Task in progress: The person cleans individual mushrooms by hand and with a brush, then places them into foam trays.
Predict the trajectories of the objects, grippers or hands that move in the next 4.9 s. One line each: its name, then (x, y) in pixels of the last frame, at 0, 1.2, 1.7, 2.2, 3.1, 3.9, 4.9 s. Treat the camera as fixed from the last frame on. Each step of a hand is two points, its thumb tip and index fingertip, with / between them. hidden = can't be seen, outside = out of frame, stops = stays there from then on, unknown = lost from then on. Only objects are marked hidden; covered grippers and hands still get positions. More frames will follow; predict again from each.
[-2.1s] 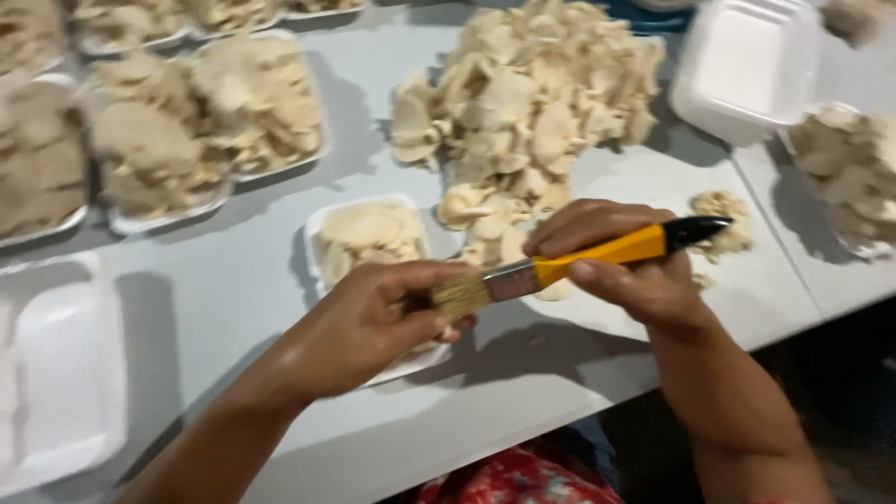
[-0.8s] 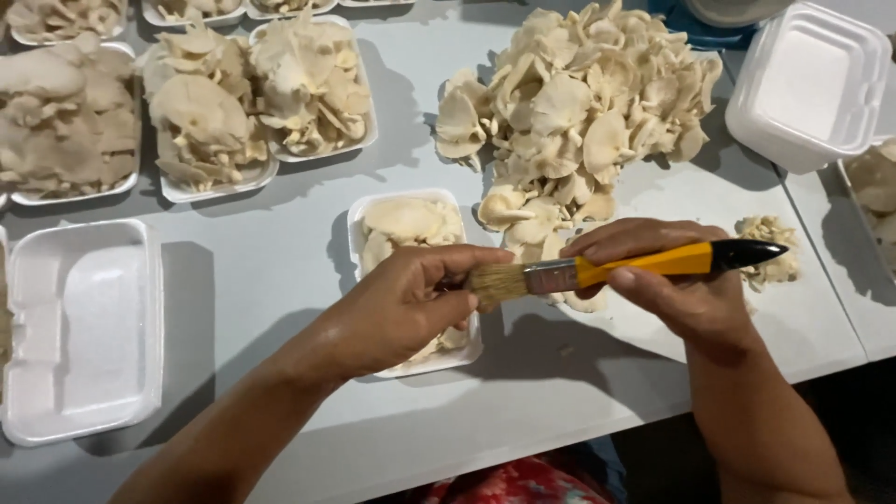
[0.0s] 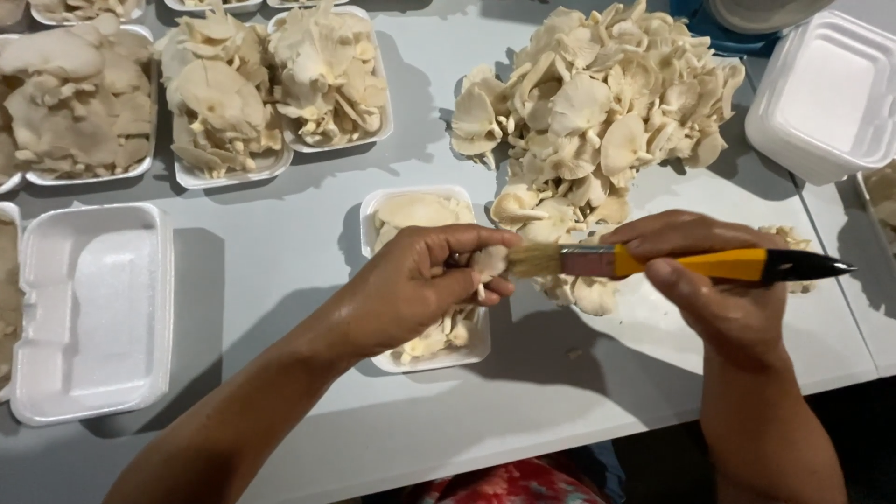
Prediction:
yellow-handled paintbrush: (672, 263) (673, 249) (669, 247) (675, 235) (715, 223) (744, 214) (757, 217)
left hand: (484, 270)/(524, 248) (487, 269)/(511, 240) (483, 260)/(512, 238) (425, 310)/(456, 338) (463, 313)/(456, 340) (551, 184)/(540, 205) (517, 142)/(524, 137)
right hand: (648, 262)/(635, 252) (666, 249)/(651, 236) (663, 248)/(646, 234) (654, 236)/(646, 218) (692, 213)/(685, 201) (719, 201)/(708, 185) (728, 205)/(716, 187)

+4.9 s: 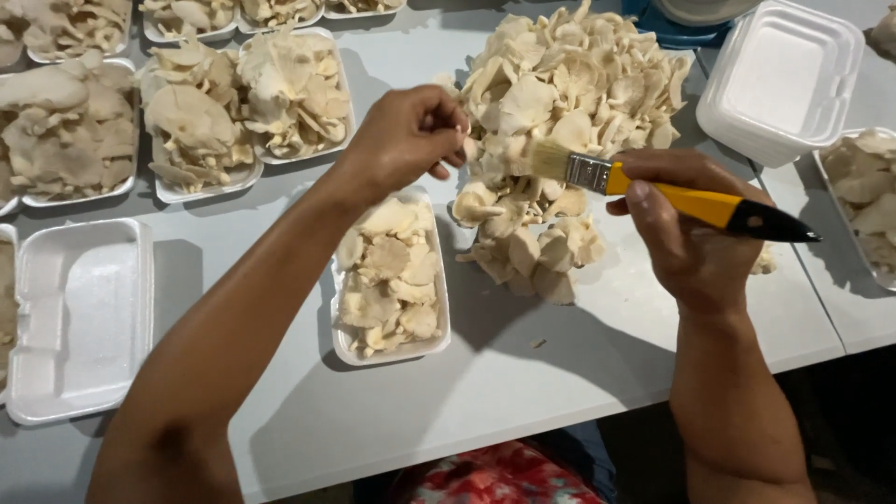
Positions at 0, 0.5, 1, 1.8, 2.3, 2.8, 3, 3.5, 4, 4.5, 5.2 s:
yellow-handled paintbrush: (664, 193) (599, 225) (578, 233) (549, 235) (548, 233) (548, 226) (573, 211) (546, 219) (547, 231) (537, 223) (534, 201)
tiny oyster mushroom: (466, 143) (443, 233) (424, 263) (403, 255) (405, 252) (401, 246) (406, 238) (401, 239) (402, 241) (393, 236) (386, 221)
left hand: (456, 140)/(463, 135) (430, 246)/(429, 236) (416, 269)/(415, 262) (401, 260)/(401, 254) (403, 256)/(402, 253) (395, 251)/(393, 248) (389, 243)/(391, 236) (393, 241)/(393, 234) (401, 245)/(391, 242) (396, 241)/(383, 238) (384, 224)/(373, 223)
right hand: (636, 184)/(628, 169) (592, 230)/(575, 215) (576, 236)/(560, 225) (551, 242)/(536, 228) (545, 236)/(532, 224) (543, 230)/(529, 217) (575, 210)/(559, 197) (556, 226)/(539, 210) (556, 237)/(535, 219) (543, 226)/(527, 209) (543, 201)/(525, 188)

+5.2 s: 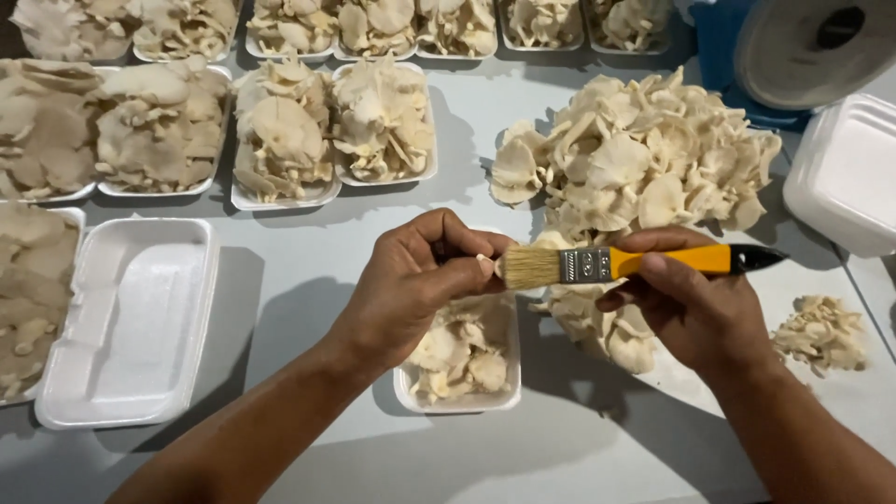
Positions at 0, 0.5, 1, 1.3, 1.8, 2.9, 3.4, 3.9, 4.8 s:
yellow-handled paintbrush: (638, 262) (637, 277) (633, 275) (666, 254) (705, 236) (628, 284) (634, 281) (620, 276) (828, 206)
tiny oyster mushroom: (494, 263) (498, 269) (495, 272) (505, 280) (511, 294) hidden hidden hidden hidden
left hand: (490, 266)/(480, 263) (502, 275)/(492, 269) (496, 278)/(490, 271) (489, 275)/(496, 266) (503, 298)/(508, 284) (515, 326)/(502, 309) (361, 279)/(358, 289) (386, 309)/(373, 325) (409, 416)/(390, 408)
right hand: (651, 263)/(627, 247) (644, 284)/(620, 263) (638, 285)/(614, 263) (660, 250)/(641, 238) (703, 230)/(685, 218) (605, 286)/(592, 272) (622, 279)/(610, 272) (599, 272)/(587, 264) (829, 192)/(799, 180)

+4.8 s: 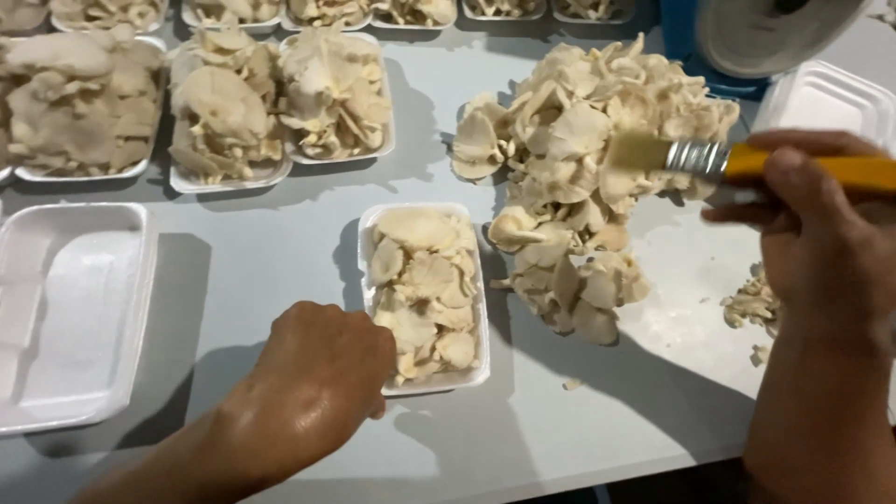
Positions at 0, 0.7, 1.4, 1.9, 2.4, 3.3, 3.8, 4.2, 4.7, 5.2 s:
yellow-handled paintbrush: (777, 167) (809, 155) (787, 166) (752, 184) (734, 197) (638, 241) (661, 217) (611, 253) (672, 224) (647, 254)
broad cream oyster mushroom: (575, 132) (575, 132) hidden hidden (515, 159) (507, 222) (482, 198) (491, 192) (479, 169) (505, 193)
left hand: (369, 402)/(346, 394) (407, 349)/(380, 326) (566, 119)/(570, 134) (576, 137)/(591, 133) (536, 165)/(547, 103) (493, 232)/(520, 199) (455, 199)/(487, 147) (465, 201)/(501, 154) (456, 185)/(477, 146) (506, 192)/(502, 174)
right hand: (777, 151)/(749, 141) (779, 133)/(765, 130) (760, 150)/(749, 142) (720, 172)/(717, 154) (705, 177)/(686, 155) (642, 249)/(620, 225) (637, 222)/(626, 197) (591, 259)/(575, 232) (670, 231)/(656, 207) (630, 256)/(614, 230)

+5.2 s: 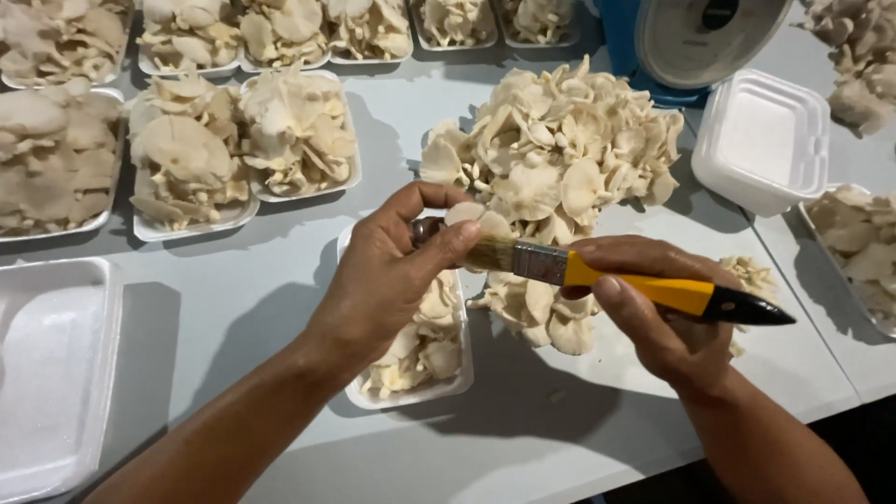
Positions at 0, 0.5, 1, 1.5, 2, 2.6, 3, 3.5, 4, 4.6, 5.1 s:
yellow-handled paintbrush: (616, 279) (659, 229) (618, 247) (614, 259) (604, 252) (608, 241) (633, 225) (636, 236) (635, 229) (632, 226) (672, 208)
broad cream oyster mushroom: (476, 228) (455, 233) (480, 255) (488, 264) (478, 262) (460, 239) (427, 239) (399, 319) (343, 256) (414, 262) (422, 270)
left hand: (477, 229)/(472, 211) (440, 244)/(464, 195) (465, 278)/(506, 219) (467, 291)/(499, 230) (463, 282)/(498, 215) (439, 268)/(483, 203) (429, 233)/(449, 208) (382, 341)/(390, 290) (327, 253)/(332, 221) (410, 243)/(425, 237) (408, 250)/(374, 287)
right hand: (600, 282)/(584, 256) (647, 227)/(626, 206) (623, 242)/(598, 232) (610, 257)/(585, 246) (603, 256)/(577, 239) (614, 245)/(593, 220) (622, 221)/(604, 209) (622, 231)/(605, 218) (622, 224)/(606, 212) (614, 226)/(601, 211) (651, 202)/(640, 189)

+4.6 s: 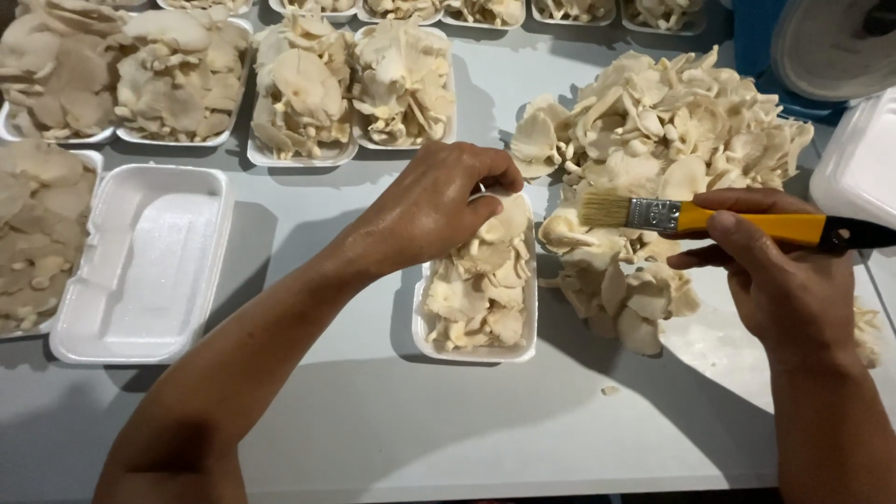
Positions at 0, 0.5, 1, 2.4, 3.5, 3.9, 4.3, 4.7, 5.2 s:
yellow-handled paintbrush: (734, 221) (786, 207) (868, 183) (770, 206) (755, 198) (784, 201) (784, 216) (795, 273) (816, 233)
round pale oyster mushroom: hidden hidden hidden (610, 260) (666, 303) (634, 194) (560, 219) (556, 236) (560, 217)
left hand: (500, 197)/(516, 195) (495, 205)/(460, 231) (640, 230)/(632, 262) (621, 258)/(581, 258) (688, 308)/(651, 315) (606, 191)/(632, 166) (539, 222)/(558, 191) (549, 240)/(558, 218) (555, 242)/(583, 180)
right hand: (714, 217)/(700, 202) (765, 197)/(752, 183) (855, 164)/(845, 160) (747, 192)/(740, 183) (755, 190)/(740, 175) (776, 189)/(761, 177) (771, 210)/(753, 189) (800, 283)/(771, 253) (800, 231)/(770, 206)

